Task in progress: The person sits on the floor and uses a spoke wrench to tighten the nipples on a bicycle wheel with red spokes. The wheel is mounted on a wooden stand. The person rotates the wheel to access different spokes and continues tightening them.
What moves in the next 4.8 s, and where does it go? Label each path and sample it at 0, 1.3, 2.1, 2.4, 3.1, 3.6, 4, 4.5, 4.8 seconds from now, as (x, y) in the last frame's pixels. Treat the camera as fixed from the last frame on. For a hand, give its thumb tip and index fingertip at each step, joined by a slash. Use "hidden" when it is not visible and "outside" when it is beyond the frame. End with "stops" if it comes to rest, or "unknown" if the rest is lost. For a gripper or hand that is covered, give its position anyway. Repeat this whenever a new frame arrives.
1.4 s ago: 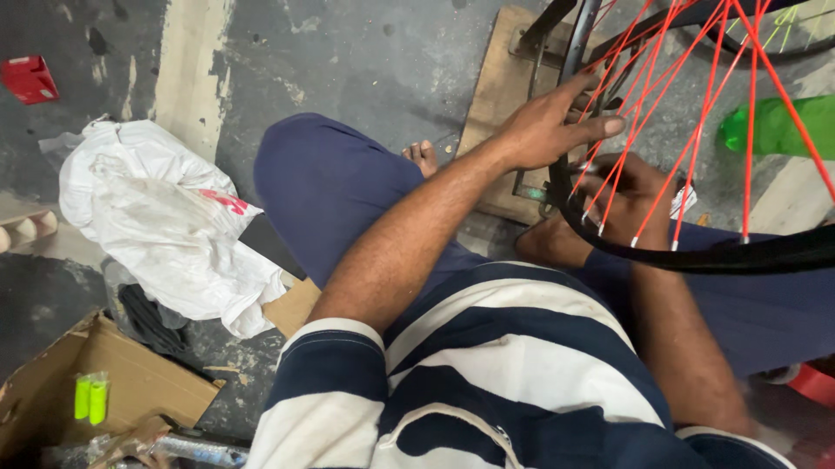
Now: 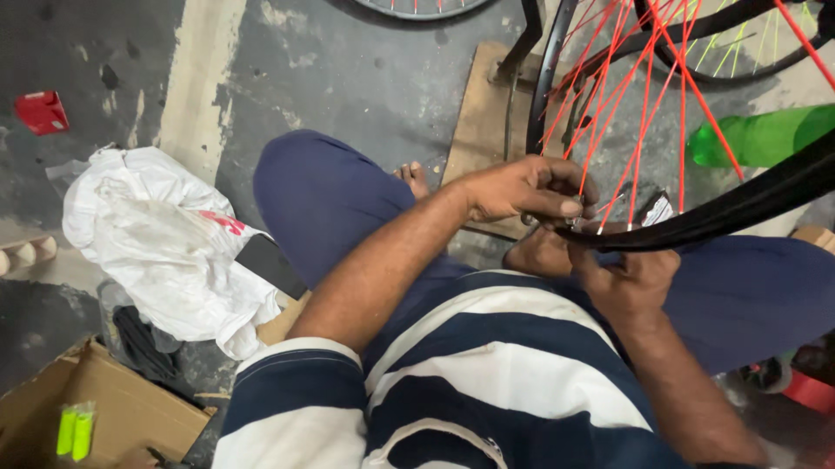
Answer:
black bicycle wheel with red spokes: (685, 98) (671, 111) (679, 111) (684, 92) (713, 44) (707, 110) (663, 152) (681, 149) (671, 148)
small metal spoke wrench: (574, 216) (563, 164) (569, 203) (569, 200) (566, 195) (590, 158) stops
left hand: (580, 216)/(587, 198) (561, 165)/(564, 152) (566, 206)/(578, 193) (582, 196)/(570, 164) (557, 207)/(563, 177) (622, 258)/(617, 228) (538, 244)/(549, 223) (572, 264)/(578, 237) (565, 268)/(575, 239)
right hand: (573, 238)/(588, 227) (573, 231)/(588, 233) (583, 242)/(595, 235) (568, 230)/(582, 223) (565, 210)/(565, 180) (580, 174)/(590, 146) (591, 174)/(604, 148) (587, 175)/(602, 150) (584, 172)/(597, 148)

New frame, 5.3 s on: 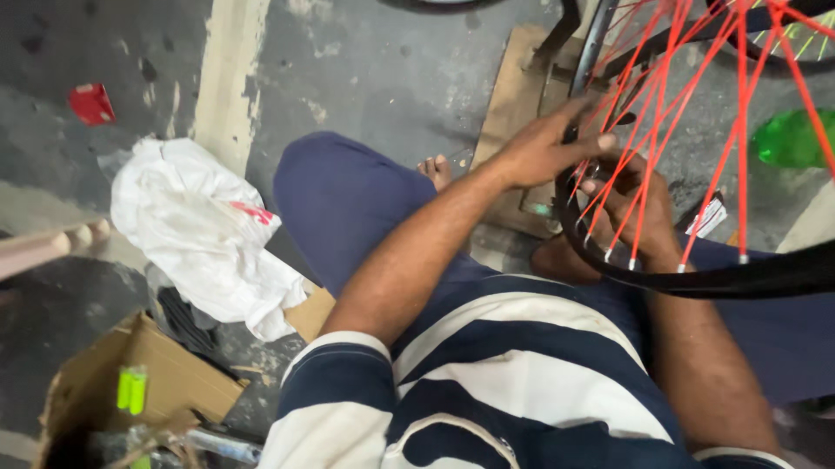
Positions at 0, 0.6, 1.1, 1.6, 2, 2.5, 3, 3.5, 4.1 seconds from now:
black bicycle wheel with red spokes: (705, 124) (706, 109) (709, 128) (710, 140) (718, 135) (725, 129) (708, 124) (709, 129) (713, 118)
small metal spoke wrench: (594, 168) (589, 175) (590, 173) (589, 185) (589, 196) (595, 194) (589, 177) stops
left hand: (614, 142)/(599, 85) (617, 154)/(609, 104) (616, 156)/(608, 107) (623, 157)/(611, 107) (636, 167)/(617, 115) (635, 172)/(613, 124) (605, 147)/(608, 129) (598, 158)/(604, 136) (585, 187)/(586, 148)
right hand: (586, 186)/(594, 156) (592, 186)/(592, 157) (576, 176)/(594, 157) (587, 177)/(602, 157) (598, 195)/(603, 159) (599, 211)/(598, 176) (604, 187)/(604, 164) (584, 197)/(593, 175) (599, 186)/(590, 168)

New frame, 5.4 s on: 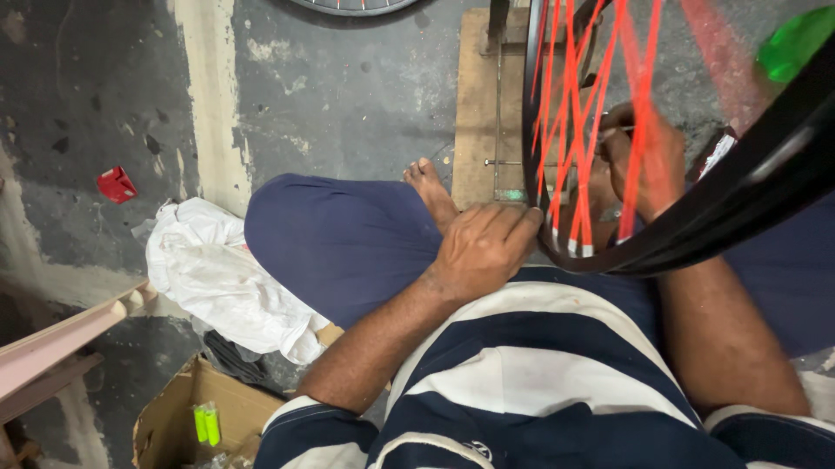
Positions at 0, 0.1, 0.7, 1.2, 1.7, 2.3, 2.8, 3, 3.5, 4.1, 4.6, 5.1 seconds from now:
black bicycle wheel with red spokes: (659, 111) (658, 112) (655, 113) (659, 114) (656, 116) (683, 64) (684, 67) (681, 66) (683, 55) (695, 45) (693, 39) (698, 25)
small metal spoke wrench: (618, 132) (613, 137) (586, 161) (587, 177) (589, 167) (579, 135) (571, 144) (565, 143) (573, 165) (572, 139) stops
left hand: (531, 235)/(537, 211) (531, 237)/(537, 212) (541, 250)/(542, 216) (533, 241)/(541, 211) (533, 242)/(538, 217) (588, 117)/(573, 51) (591, 118)/(578, 56) (590, 116)/(579, 55) (599, 133)/(578, 76) (592, 122)/(580, 58) (578, 105)/(579, 76) (569, 157)/(580, 122)
right hand: (609, 135)/(612, 122) (606, 151)/(604, 139) (580, 168)/(574, 170) (584, 180)/(580, 175) (591, 154)/(584, 152) (585, 146)/(586, 118) (574, 149)/(570, 128) (569, 151)/(564, 131) (577, 165)/(583, 134) (548, 163)/(563, 131) (575, 157)/(578, 130) (578, 171)/(591, 151)

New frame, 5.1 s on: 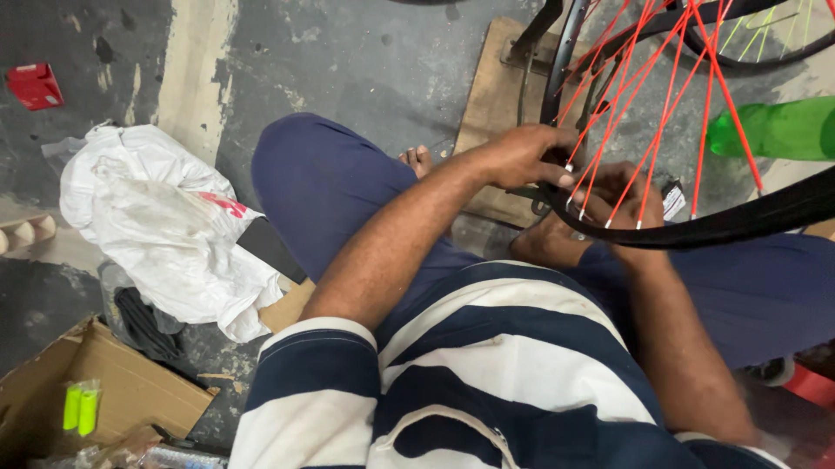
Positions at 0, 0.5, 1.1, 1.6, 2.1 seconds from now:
black bicycle wheel with red spokes: (691, 98) (708, 96) (694, 98) (692, 100) (709, 86)
small metal spoke wrench: (569, 171) (570, 164) (569, 175) (574, 172) (584, 190)
left hand: (568, 183)/(580, 155) (586, 152)/(573, 122) (589, 132)/(582, 118) (579, 182)/(575, 157) (581, 194)/(588, 165)
right hand: (575, 196)/(585, 182) (578, 185)/(582, 165) (577, 178)/(580, 153) (582, 197)/(585, 174) (567, 213)/(579, 197)

